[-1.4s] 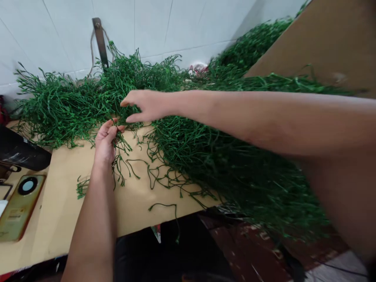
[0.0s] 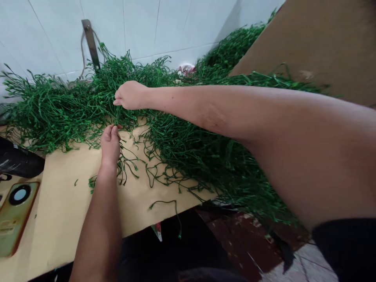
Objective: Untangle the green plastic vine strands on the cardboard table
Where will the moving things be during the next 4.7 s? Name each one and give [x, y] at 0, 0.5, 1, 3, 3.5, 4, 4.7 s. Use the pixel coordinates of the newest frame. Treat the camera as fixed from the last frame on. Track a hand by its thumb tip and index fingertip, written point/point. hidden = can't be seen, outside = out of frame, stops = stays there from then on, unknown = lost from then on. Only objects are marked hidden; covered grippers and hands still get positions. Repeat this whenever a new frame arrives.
small tangled bunch of green vine strands: [121, 157] [111, 161] [125, 157] [121, 158] [118, 157] [135, 163] [132, 167]
single green vine strand: [116, 105] [173, 28] hidden hidden hidden hidden hidden
left hand: [118, 123]/[121, 129] [106, 129]/[108, 132] [130, 131]/[125, 131] [120, 126]/[119, 129] [115, 128]/[113, 130] [150, 134]/[139, 128] [147, 135]/[142, 144]
right hand: [113, 104]/[122, 107] outside/[171, 21] [123, 130]/[116, 117] [191, 74]/[199, 80] [171, 91]/[176, 94] [150, 127]/[149, 128] [139, 138]/[139, 138]

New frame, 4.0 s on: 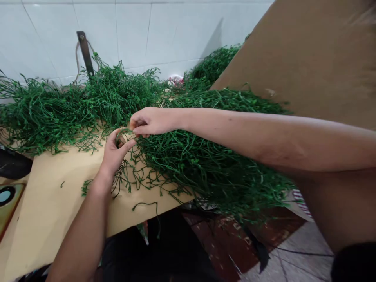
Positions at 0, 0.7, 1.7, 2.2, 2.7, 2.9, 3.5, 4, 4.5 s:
small tangled bunch of green vine strands: [120, 166] [117, 170] [115, 167] [116, 165] [118, 168] [117, 168] [122, 169] [116, 163] [109, 147]
single green vine strand: hidden hidden hidden hidden [131, 125] [113, 121] hidden hidden hidden
left hand: [134, 140]/[126, 134] [131, 140]/[127, 148] [122, 134]/[119, 146] [120, 131]/[120, 138] [124, 139]/[116, 145] [124, 138]/[115, 144] [138, 143]/[132, 147] [130, 140]/[125, 136] [119, 130]/[119, 137]
right hand: [135, 133]/[135, 134] [124, 143]/[125, 143] [117, 116]/[130, 118] [122, 128]/[128, 130] [117, 122]/[126, 128] [118, 120]/[124, 126] [156, 96]/[160, 97] [137, 128]/[141, 129] [170, 104]/[172, 105]

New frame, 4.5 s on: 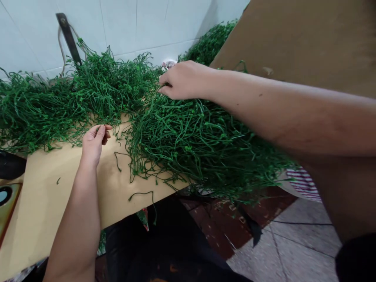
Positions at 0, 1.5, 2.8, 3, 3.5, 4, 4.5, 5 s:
small tangled bunch of green vine strands: [101, 141] [110, 142] [98, 139] [102, 143] [105, 140] [111, 144] [109, 146] [98, 139]
single green vine strand: hidden hidden hidden hidden hidden hidden [100, 151] [141, 138]
left hand: [109, 124]/[110, 130] [112, 127]/[112, 132] [91, 126]/[92, 133] [85, 128]/[87, 129] [99, 129]/[98, 140] [102, 129]/[103, 145] [97, 143]/[99, 154] [142, 136]/[140, 154]

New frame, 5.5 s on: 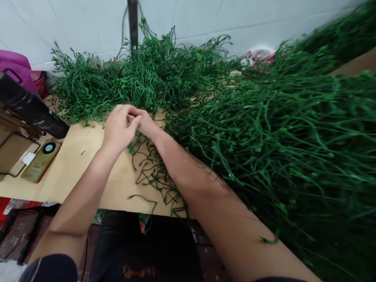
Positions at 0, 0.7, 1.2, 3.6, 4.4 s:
small tangled bunch of green vine strands: [136, 139] [138, 133] [129, 132] [128, 130] [128, 129]
left hand: [139, 117]/[137, 116] [131, 122]/[119, 136] [133, 123]/[124, 126] [105, 115]/[96, 118] [122, 114]/[123, 127]
right hand: [121, 113]/[128, 121] [134, 111]/[141, 117] [116, 108]/[126, 117] [119, 111]/[124, 119] [118, 113]/[129, 121]

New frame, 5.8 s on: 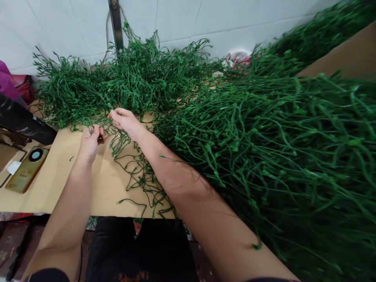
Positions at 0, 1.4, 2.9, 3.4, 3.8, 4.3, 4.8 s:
small tangled bunch of green vine strands: [117, 135] [117, 141] [119, 139] [111, 126] [115, 133] [115, 132] [118, 135]
single green vine strand: hidden hidden [103, 132] [118, 134] hidden hidden hidden
left hand: [102, 121]/[100, 134] [109, 127]/[107, 133] [110, 130]/[110, 137] [132, 128]/[129, 136] [213, 143]/[217, 120] [113, 119]/[114, 125] [112, 126]/[108, 136]
right hand: [106, 108]/[111, 118] [103, 119]/[114, 125] unknown

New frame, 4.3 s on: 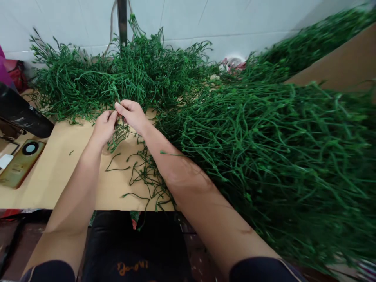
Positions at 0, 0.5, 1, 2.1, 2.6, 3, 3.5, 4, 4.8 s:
small tangled bunch of green vine strands: [119, 127] [123, 130] [122, 127] [148, 99] [145, 97] [143, 95] [139, 93] [147, 93] [110, 119]
single green vine strand: hidden hidden hidden [158, 157] [143, 117] hidden hidden hidden hidden
left hand: [117, 114]/[119, 119] [117, 121]/[113, 130] [113, 108]/[110, 119] [143, 142]/[131, 154] [166, 116]/[159, 121] [200, 103]/[222, 97] [132, 125]/[132, 134] [146, 149]/[145, 159] [104, 121]/[108, 131]
right hand: [112, 103]/[123, 114] [111, 107]/[120, 117] [119, 90]/[125, 105] [145, 84]/[145, 99] unknown

